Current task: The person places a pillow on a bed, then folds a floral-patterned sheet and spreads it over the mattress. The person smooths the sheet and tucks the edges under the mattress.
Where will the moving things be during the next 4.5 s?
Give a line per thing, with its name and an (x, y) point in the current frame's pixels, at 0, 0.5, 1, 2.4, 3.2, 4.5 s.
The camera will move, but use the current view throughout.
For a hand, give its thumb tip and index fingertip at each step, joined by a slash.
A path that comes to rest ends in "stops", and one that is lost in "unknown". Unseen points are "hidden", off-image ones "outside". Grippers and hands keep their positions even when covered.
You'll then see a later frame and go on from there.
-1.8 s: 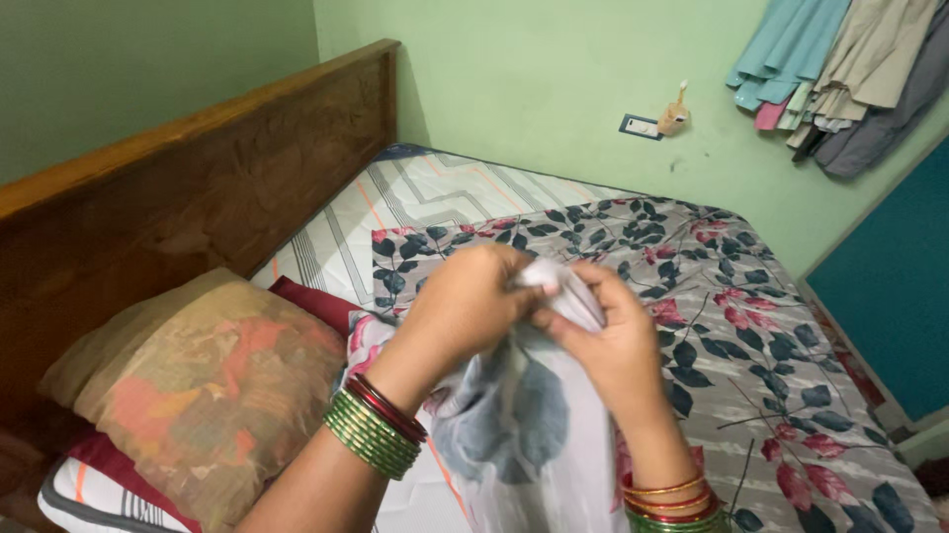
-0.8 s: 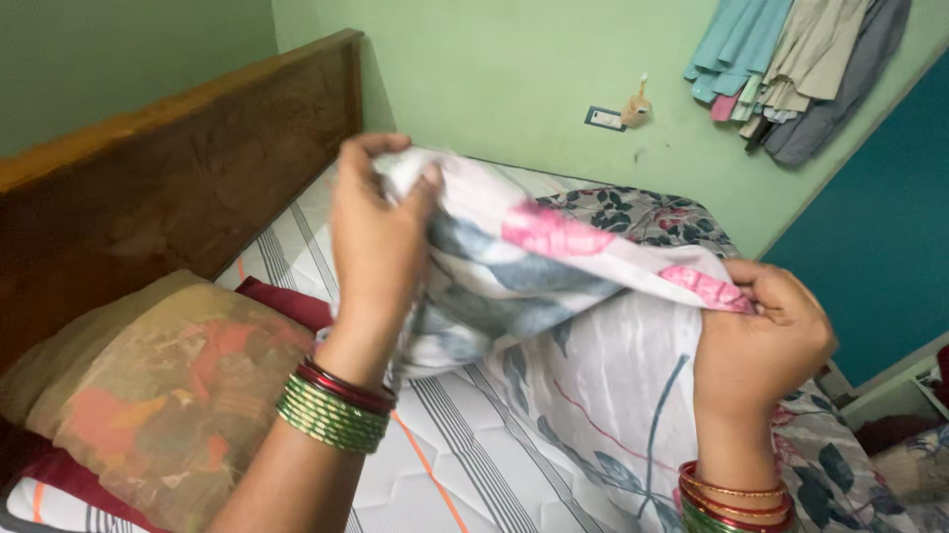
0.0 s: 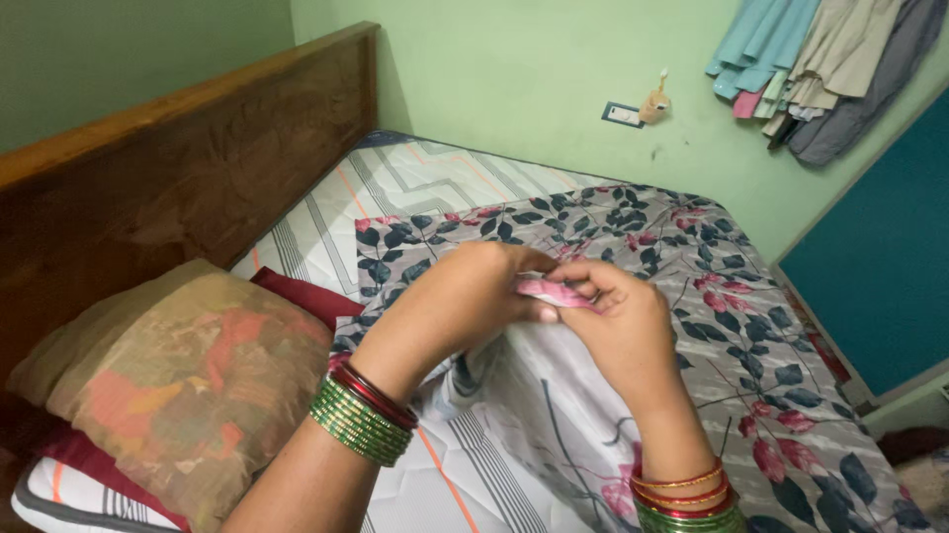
floral-patterned bed sheet: (593, 363) (589, 298) (576, 301) (602, 316) (629, 307) (635, 284)
left hand: (547, 319)/(551, 273) (411, 136)/(405, 140) (358, 118)/(349, 135) (505, 210)/(507, 203) (521, 204)/(525, 203) (566, 301)/(571, 292)
right hand: (556, 304)/(553, 279) (577, 317)/(585, 304) (660, 295)/(662, 284) (632, 359)/(642, 337) (862, 392)/(866, 386) (613, 298)/(619, 295)

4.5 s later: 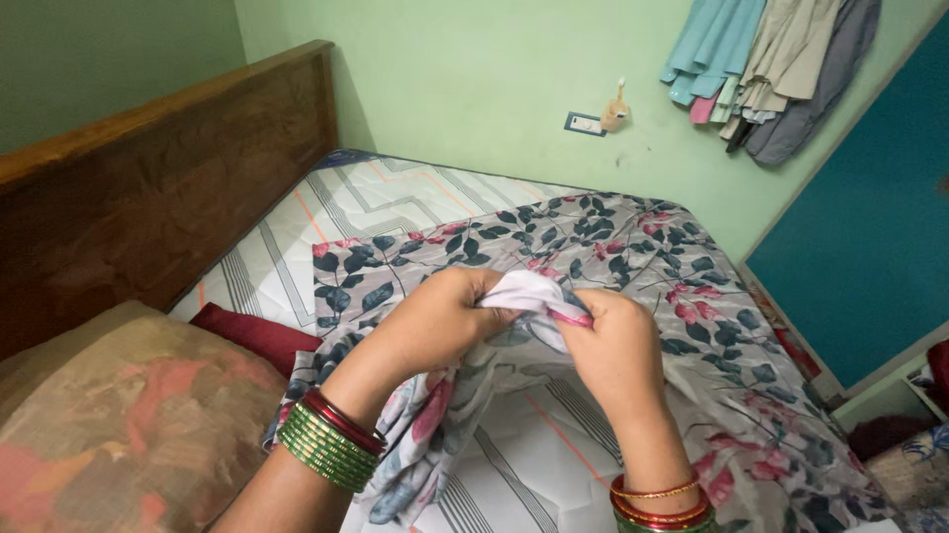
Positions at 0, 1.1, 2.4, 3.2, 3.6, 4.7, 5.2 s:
floral-patterned bed sheet: (578, 296) (547, 284) (550, 337) (482, 295) stops
left hand: (511, 320)/(517, 309) (469, 205)/(482, 192) (521, 406)/(522, 377) (601, 438)/(591, 412) (693, 511)/(679, 476) outside outside
right hand: (561, 311)/(567, 307) (705, 324)/(703, 309) (595, 417)/(578, 388) (647, 456)/(639, 443) (743, 508)/(728, 488) outside outside

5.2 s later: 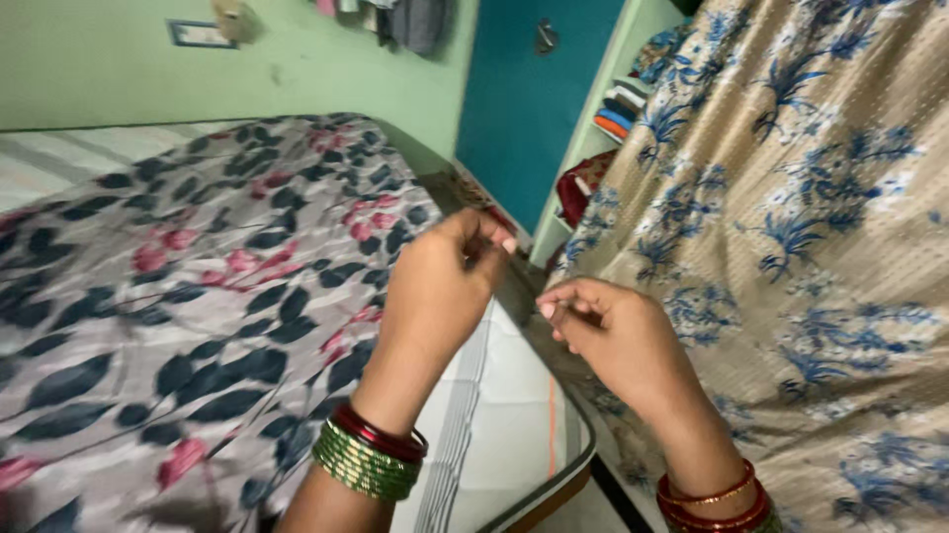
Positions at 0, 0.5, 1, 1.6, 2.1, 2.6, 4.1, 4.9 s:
left hand: (504, 243)/(497, 238) (570, 186)/(562, 183) (645, 171)/(638, 166) (649, 142)/(644, 138) (624, 103)/(615, 102) (654, 87)/(646, 85) outside outside
right hand: (554, 317)/(543, 307) (615, 247)/(604, 239) (657, 214)/(649, 209) (675, 185)/(667, 183) (647, 147)/(640, 147) (667, 117)/(660, 117) (592, 30)/(586, 30) (533, 3)/(529, 7)

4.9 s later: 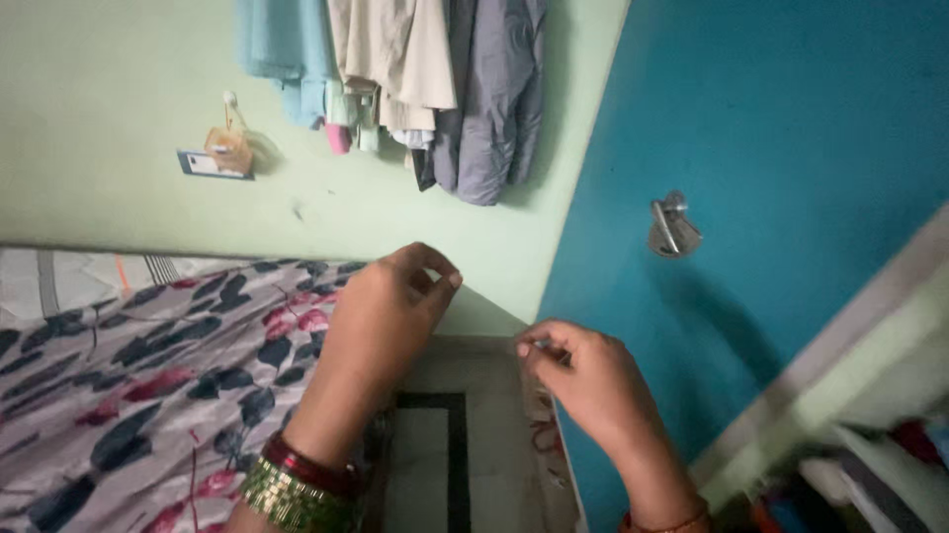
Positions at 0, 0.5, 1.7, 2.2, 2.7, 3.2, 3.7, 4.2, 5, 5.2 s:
floral-patterned bed sheet: (141, 400) (141, 400) (141, 400) (141, 400) (141, 400) (141, 400) (283, 289) (282, 281) (250, 278) (249, 273)
left hand: (453, 280)/(442, 278) (437, 173)/(429, 175) (345, 94)/(340, 101) (347, 140)/(343, 144) (346, 245)/(341, 246) (347, 280)/(344, 274) (336, 288)/(336, 287) (343, 279)/(342, 283) (362, 274)/(351, 279) (362, 263)/(353, 268)
right hand: (527, 347)/(521, 343) (500, 215)/(501, 223) (379, 120)/(380, 124) (371, 151)/(372, 155) (375, 237)/(375, 240) (372, 273)/(373, 271) (369, 276)/(369, 275) (366, 280)/(360, 269) (366, 276)/(369, 279) (363, 266)/(367, 273)

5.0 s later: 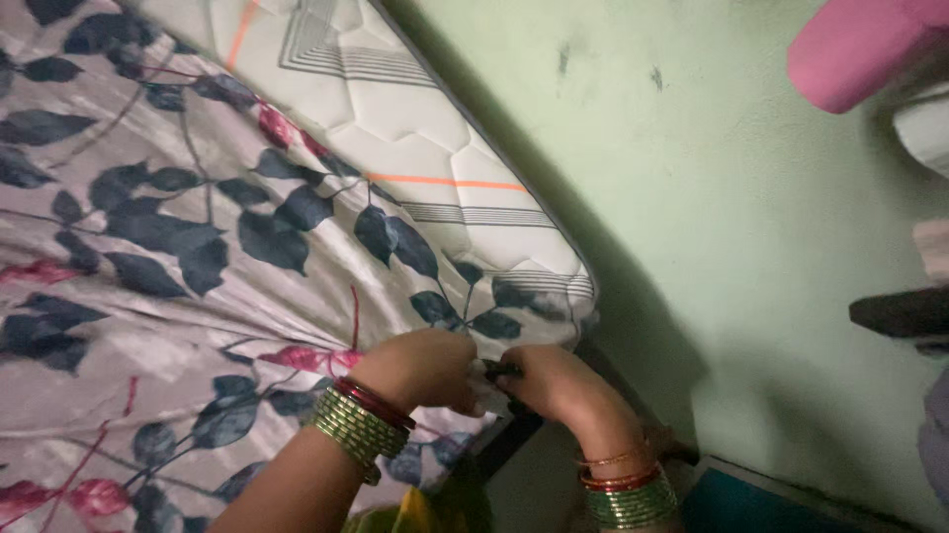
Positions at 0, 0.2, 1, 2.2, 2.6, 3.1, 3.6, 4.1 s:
floral-patterned bed sheet: (193, 296) (129, 344) hidden hidden hidden hidden hidden hidden
left hand: (472, 416)/(456, 377) (471, 438)/(456, 402) outside unknown
right hand: (499, 380)/(507, 376) (491, 399)/(498, 397) outside outside unknown

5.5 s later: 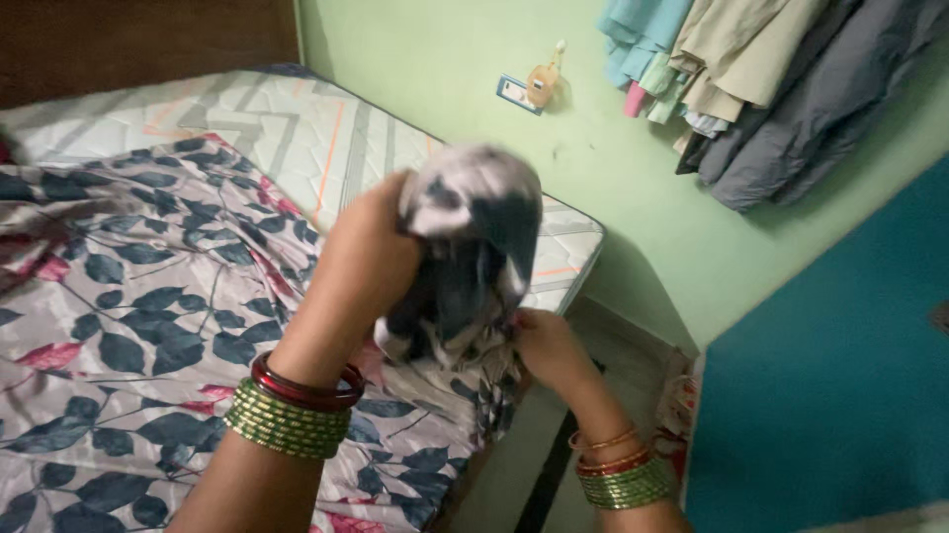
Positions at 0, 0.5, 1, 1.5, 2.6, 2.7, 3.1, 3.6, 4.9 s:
floral-patterned bed sheet: (193, 333) (203, 320) (172, 335) (117, 333) outside outside outside outside outside
left hand: (409, 232)/(426, 184) (474, 344)/(481, 294) (409, 332)/(397, 319) (426, 349)/(414, 320) (366, 416)/(353, 397) (351, 437)/(340, 421) (251, 521)/(254, 501) outside outside
right hand: (518, 334)/(510, 334) (522, 277)/(500, 271) (481, 356)/(461, 306) (417, 369)/(412, 363) (349, 410)/(345, 425) (338, 428)/(337, 441) outside/(276, 529) (244, 464)/(304, 424) (119, 424)/(130, 419)

